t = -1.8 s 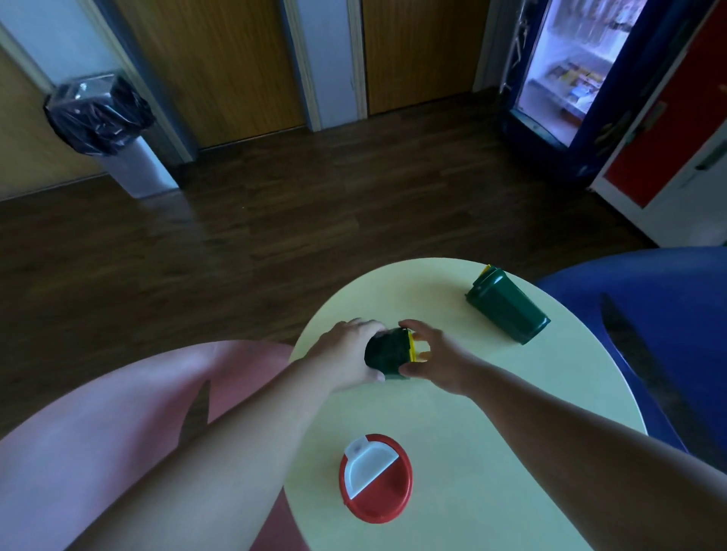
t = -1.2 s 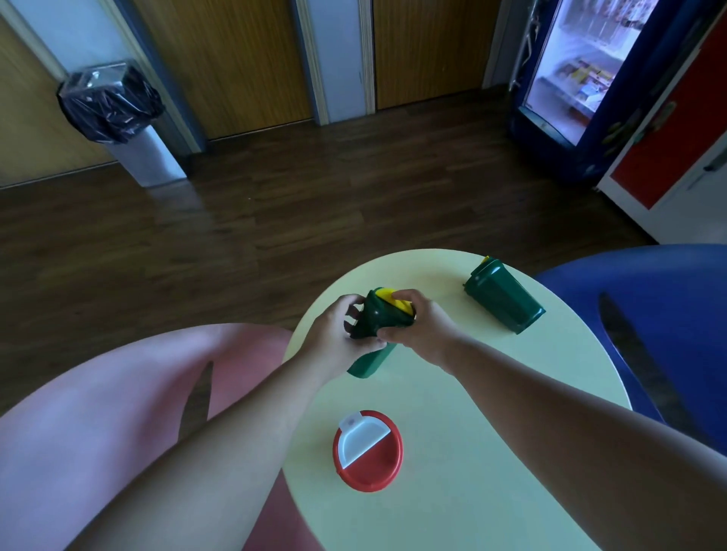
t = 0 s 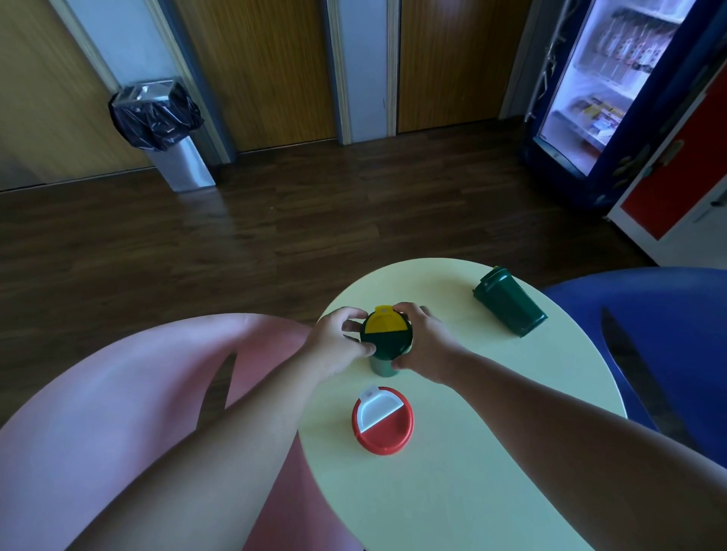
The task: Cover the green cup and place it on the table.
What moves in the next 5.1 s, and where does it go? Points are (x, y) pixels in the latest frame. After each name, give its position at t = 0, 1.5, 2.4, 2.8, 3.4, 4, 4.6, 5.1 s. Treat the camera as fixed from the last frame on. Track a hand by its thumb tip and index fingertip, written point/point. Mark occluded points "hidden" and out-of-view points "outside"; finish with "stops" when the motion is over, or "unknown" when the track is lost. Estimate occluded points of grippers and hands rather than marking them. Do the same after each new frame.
green cup with yellow flip lid: (509, 301) (515, 299) (509, 307) (473, 321) (458, 323) stops
red cup with white flip lid: (383, 421) (383, 421) (383, 421) (383, 421) (383, 421) (383, 421) (400, 409) (439, 377)
left hand: (373, 348)/(369, 315) (491, 288)/(476, 279) (512, 308)/(472, 295) (480, 338)/(471, 324) (468, 345)/(437, 325) (370, 414)/(358, 400) (385, 419)/(377, 408) (426, 387)/(417, 372)
right hand: (393, 367)/(396, 307) (525, 296)/(514, 263) (509, 324)/(505, 278) (480, 346)/(466, 295) (469, 353)/(458, 300) (444, 424)/(430, 391) (422, 436)/(410, 380) (460, 398)/(451, 354)

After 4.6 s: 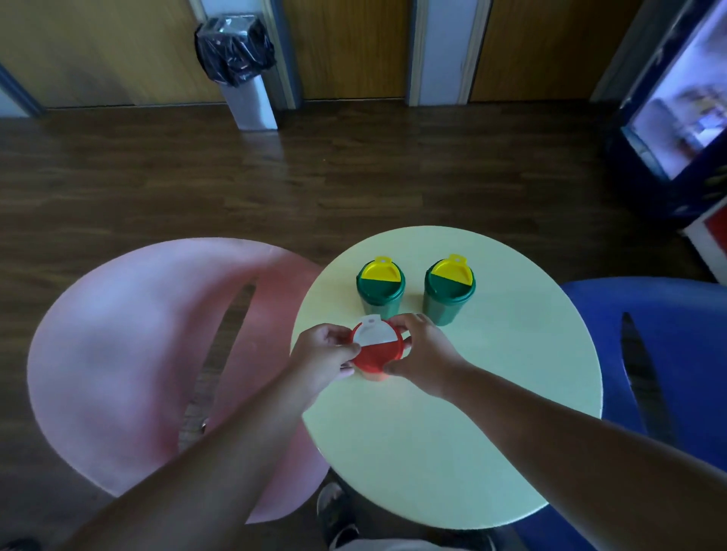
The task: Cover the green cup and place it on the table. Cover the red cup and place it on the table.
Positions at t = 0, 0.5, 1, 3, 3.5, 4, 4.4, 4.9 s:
green cup with yellow flip lid: (382, 287) (382, 287) (382, 287) (408, 284) (406, 284) (407, 283) (396, 301) hidden
red cup with white flip lid: (376, 347) (420, 329) (421, 331) (421, 331) (421, 331) (421, 331) (421, 331) hidden
left hand: (359, 350)/(355, 340) (404, 333)/(400, 319) (384, 309)/(387, 300) (402, 288)/(416, 255) (398, 294)/(407, 259) (402, 289)/(412, 252) (468, 288)/(488, 254) outside
right hand: (387, 371)/(391, 324) (431, 350)/(436, 311) (458, 318)/(463, 294) (456, 309)/(441, 261) (455, 313)/(445, 264) (457, 309)/(454, 262) (525, 302)/(541, 272) outside

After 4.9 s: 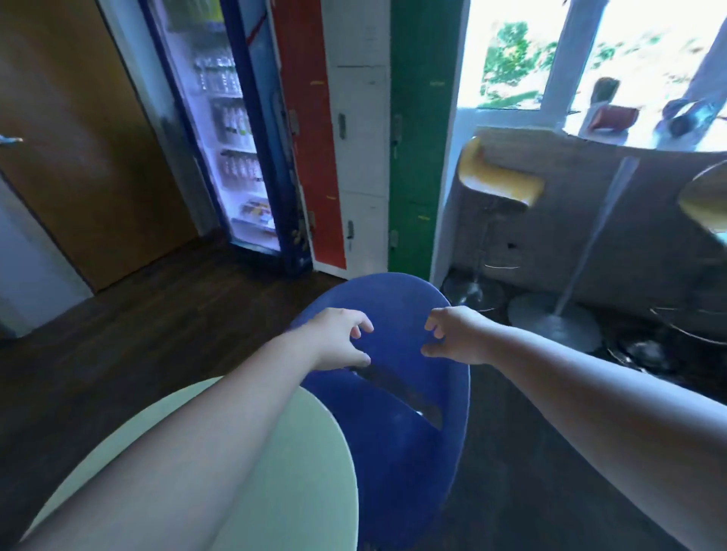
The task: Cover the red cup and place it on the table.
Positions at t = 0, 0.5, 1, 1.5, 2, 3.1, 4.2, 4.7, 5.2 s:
red cup with white flip lid: (613, 118) (613, 118) (613, 118) (613, 118) (613, 118) (621, 97) (639, 93) (646, 84) (646, 84)
left hand: (369, 361)/(373, 333) (586, 284)/(581, 269) (655, 234)/(651, 225) (639, 160)/(637, 156) (615, 119)/(611, 115) (618, 100)/(611, 85) (640, 85)/(631, 79) (686, 93)/(682, 92) (693, 107)/(690, 106)
right hand: (422, 351)/(428, 329) (631, 279)/(629, 268) (706, 240)/(709, 234) (664, 157)/(669, 156) (649, 115)/(651, 113) (623, 109)/(632, 96) (640, 97)/(653, 84) (691, 98)/(700, 94) (702, 105)/(704, 109)

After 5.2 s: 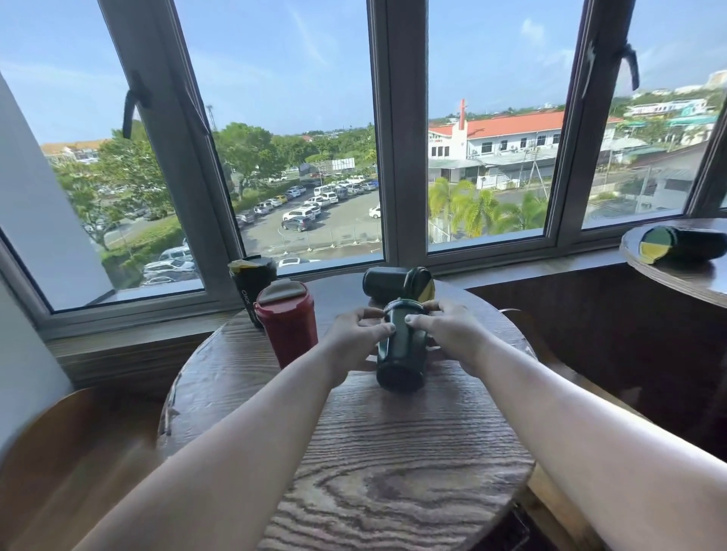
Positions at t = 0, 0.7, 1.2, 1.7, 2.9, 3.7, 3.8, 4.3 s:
green cup with yellow flip lid: (402, 345) (381, 321) (373, 329) (356, 325) (343, 325) stops
left hand: (394, 328)/(389, 319) (383, 312)/(362, 280) (372, 307)/(360, 289) (351, 308)/(345, 292) (299, 308)/(295, 282) stops
right hand: (405, 318)/(412, 313) (383, 326)/(392, 286) (374, 324)/(383, 290) (357, 326)/(365, 291) (333, 311)/(336, 282) (324, 308)/(326, 280) (325, 307)/(324, 281) (326, 307)/(323, 287)

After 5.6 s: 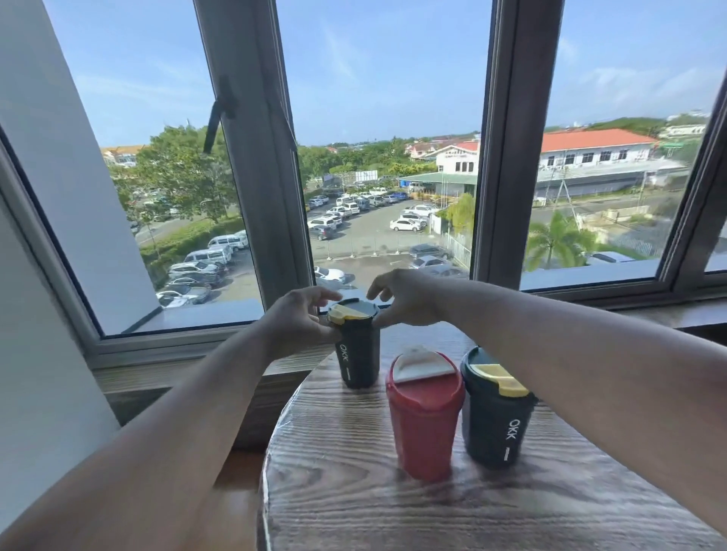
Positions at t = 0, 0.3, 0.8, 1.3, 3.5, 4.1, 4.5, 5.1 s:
green cup with yellow flip lid: (357, 343) (358, 344) (390, 334) (403, 329) (401, 335) stops
green cup with yellow flip lid: (522, 338) (522, 338) (522, 338) (522, 338) (522, 338) (517, 347) (512, 346) (498, 327)
left hand: (346, 338)/(346, 300) (348, 336)/(347, 309) (387, 336)/(380, 305) (399, 334)/(388, 303) (441, 293)/(437, 263) (549, 336)/(557, 308) (560, 353)/(574, 323) (535, 324)/(530, 284)
right hand: (373, 323)/(369, 296) (373, 326)/(371, 308) (405, 330)/(397, 307) (417, 334)/(412, 304) (480, 313)/(482, 293) (567, 365)/(566, 328) (565, 373)/(565, 338) (552, 328)/(548, 291)

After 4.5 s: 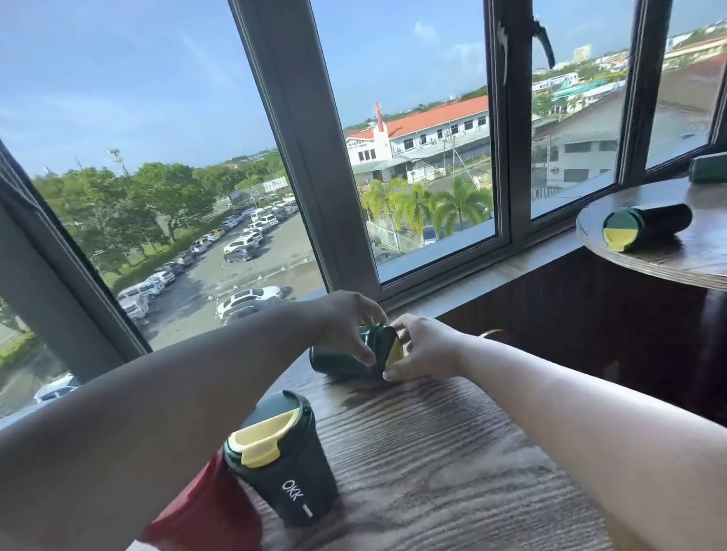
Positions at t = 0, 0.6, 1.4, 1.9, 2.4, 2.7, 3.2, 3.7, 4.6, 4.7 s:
green cup with yellow flip lid: (357, 354) (335, 338) (268, 378) (217, 409) (169, 433) (148, 444) (119, 462) (96, 469) (63, 486) (62, 486)
left hand: (374, 361)/(390, 321) (340, 340)/(341, 293) (298, 359)/(303, 311) (275, 379)/(291, 322) (261, 391)/(270, 330) (257, 395)/(272, 333) (215, 389)/(231, 333) (192, 403)/(212, 356) (195, 413)/(215, 357) (195, 416)/(216, 357)
right hand: (386, 378)/(390, 336) (360, 338)/(359, 296) (307, 350)/(309, 318) (287, 371)/(296, 333) (278, 382)/(284, 330) (274, 386)/(287, 334) (267, 376)/(279, 321) (249, 384)/(261, 337) (241, 397)/(254, 338) (241, 397)/(254, 338)

